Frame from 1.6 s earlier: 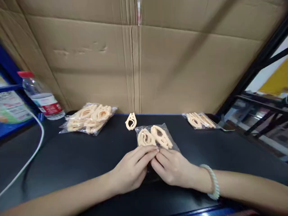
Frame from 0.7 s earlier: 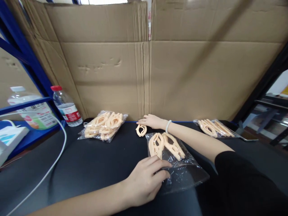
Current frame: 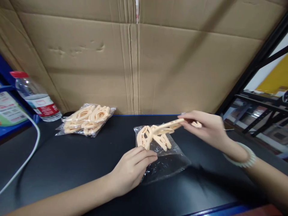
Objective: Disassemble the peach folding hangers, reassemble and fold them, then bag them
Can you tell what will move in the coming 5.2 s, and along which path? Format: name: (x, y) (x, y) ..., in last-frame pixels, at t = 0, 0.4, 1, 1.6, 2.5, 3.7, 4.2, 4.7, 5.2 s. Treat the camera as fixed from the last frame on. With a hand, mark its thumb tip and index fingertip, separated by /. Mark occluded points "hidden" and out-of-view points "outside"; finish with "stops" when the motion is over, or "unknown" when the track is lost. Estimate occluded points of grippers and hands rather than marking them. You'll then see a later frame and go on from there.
clear bag of peach hangers: (160, 151) (159, 148) (159, 151) (157, 147) (151, 142) (151, 142) (151, 141) (157, 147) (165, 134)
peach folding hanger: (173, 125) (167, 131) (159, 138) hidden hidden hidden hidden hidden hidden
left hand: (147, 163)/(159, 160) (146, 159)/(159, 152) (140, 156)/(155, 156) (136, 168)/(141, 173) (132, 153)/(138, 151) (133, 160)/(138, 155) (134, 157)/(136, 157) (133, 157)/(138, 158) (147, 118)/(148, 120)

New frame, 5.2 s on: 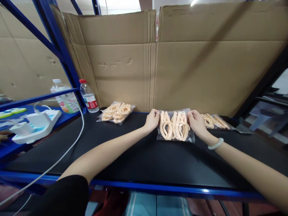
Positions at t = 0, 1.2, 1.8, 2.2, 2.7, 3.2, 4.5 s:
clear bag of peach hangers: (175, 125) (214, 117) stops
clear plastic hanger bag: (117, 110) (117, 110) (120, 111) (119, 111) (121, 109) (148, 112) (162, 135)
left hand: (160, 112)/(161, 114) (202, 108)/(199, 108) (128, 106)/(128, 106) (114, 108)/(110, 109) (115, 106)/(112, 101) (139, 115)/(139, 112) (149, 123)/(147, 129)
right hand: (188, 112)/(188, 116) (222, 106)/(226, 107) (148, 105)/(148, 107) (127, 107)/(127, 109) (126, 106)/(126, 107) (155, 116)/(157, 112) (184, 132)/(175, 135)

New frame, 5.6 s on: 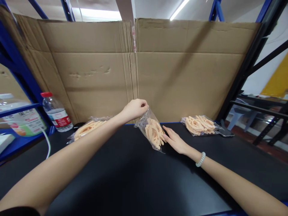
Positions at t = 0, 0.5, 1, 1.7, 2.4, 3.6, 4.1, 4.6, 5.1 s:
clear plastic hanger bag: (151, 129) (141, 125) (113, 106) (100, 124) stops
peach folding hanger: hidden hidden (154, 149) (154, 149) (149, 131) (150, 141) (147, 140) (142, 137) (145, 143)
peach folding hanger: hidden hidden (129, 137) (129, 137) (127, 126) (130, 126) stops
peach folding hanger: hidden hidden (147, 136) (146, 136) (141, 124) (144, 124) stops
peach folding hanger: hidden hidden (157, 135) (157, 135) (151, 123) (155, 123) stops
left hand: (146, 107)/(147, 111) (137, 103)/(136, 108) (93, 88)/(96, 92) (99, 114)/(98, 108) (142, 128)/(140, 121) (145, 147)/(145, 135) (143, 140)/(142, 144) (140, 138)/(138, 141) (143, 138)/(141, 143)
right hand: (163, 134)/(162, 126) (159, 144)/(159, 131) (159, 144)/(159, 132) (159, 143)/(159, 132) (150, 134)/(150, 123) (159, 141)/(158, 141) (158, 140)/(157, 140) (158, 136)/(158, 140) (156, 139)/(158, 140)

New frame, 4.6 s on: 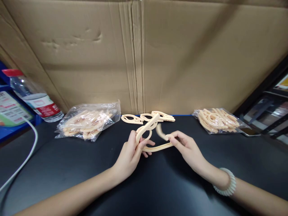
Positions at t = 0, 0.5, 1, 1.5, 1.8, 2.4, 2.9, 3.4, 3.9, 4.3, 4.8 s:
peach folding hanger: (148, 137) (152, 147) (147, 161) (148, 168) (149, 171) (138, 152) (140, 151) (149, 157) (150, 147) (144, 142) (145, 142)
peach hanger end piece: hidden (183, 136) (182, 151) (183, 169) (184, 186) (181, 130) (176, 137) (177, 133) stops
peach hanger arm: hidden hidden hidden hidden hidden hidden hidden hidden (174, 142) (182, 146) (165, 137)
left hand: (146, 139)/(143, 143) (151, 140)/(148, 146) (154, 153)/(158, 150) (158, 157)/(157, 166) (159, 159)/(155, 169) (149, 134)/(153, 138) (137, 125)/(152, 131) (153, 141)/(157, 133) (154, 141)/(155, 147) (149, 135)/(150, 143) (148, 134)/(149, 140)
right hand: (170, 137)/(169, 141) (168, 142)/(169, 141) (167, 149)/(162, 149) (167, 156)/(162, 161) (169, 163)/(168, 170) (177, 137)/(172, 129) (178, 136)/(172, 128) (157, 170)/(156, 171) (165, 155)/(165, 161) (167, 158)/(167, 163) (171, 148)/(164, 151)

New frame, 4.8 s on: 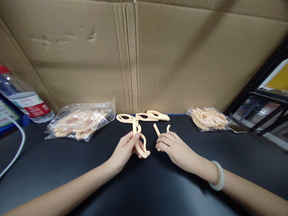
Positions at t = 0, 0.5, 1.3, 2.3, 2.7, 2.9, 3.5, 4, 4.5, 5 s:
peach folding hanger: (140, 140) (142, 141) (142, 143) (146, 142) (145, 139) (148, 142) (151, 154) (142, 160) (137, 152) (140, 148)
peach hanger end piece: hidden hidden hidden (150, 150) (160, 151) (168, 156) (172, 173) (155, 157) (168, 133) (167, 131)
peach hanger hook: hidden hidden hidden (153, 167) (149, 171) (149, 168) (145, 172) (141, 175) (145, 153) (149, 146)
left hand: (142, 132)/(143, 139) (147, 136)/(147, 135) (145, 138)/(146, 134) (145, 143)/(149, 138) (143, 142)/(145, 139) (145, 145)/(147, 141) (147, 155)/(147, 158) (149, 150)/(147, 159) (142, 132)/(140, 138) (141, 131)/(137, 136)
right hand: (165, 146)/(158, 149) (169, 145)/(155, 141) (159, 162)/(148, 161) (165, 144)/(159, 133) (165, 143)/(161, 132) (163, 138)/(162, 139) (155, 156)/(156, 166) (159, 159)/(163, 170) (173, 134)/(164, 135) (172, 142)/(158, 137)

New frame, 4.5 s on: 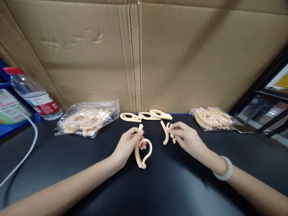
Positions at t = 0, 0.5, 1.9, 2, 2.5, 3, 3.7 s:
peach folding hanger: (140, 149) (144, 145) (143, 140) (140, 137) (144, 133) (141, 130) (145, 132)
peach hanger hook: (148, 150) (152, 144) (161, 156) (166, 153) (151, 134) (157, 131) (155, 133)
left hand: (146, 130)/(143, 135) (144, 129)/(140, 134) (149, 151)/(154, 158) (147, 149)/(153, 158) (149, 146)/(153, 150) (148, 146)/(152, 147) (146, 146)/(152, 147)
right hand: (176, 132)/(166, 133) (174, 140)/(161, 135) (156, 162)/(159, 162) (158, 155)/(159, 157) (157, 142)/(154, 137) (159, 148)/(152, 142) (167, 142)/(163, 141)

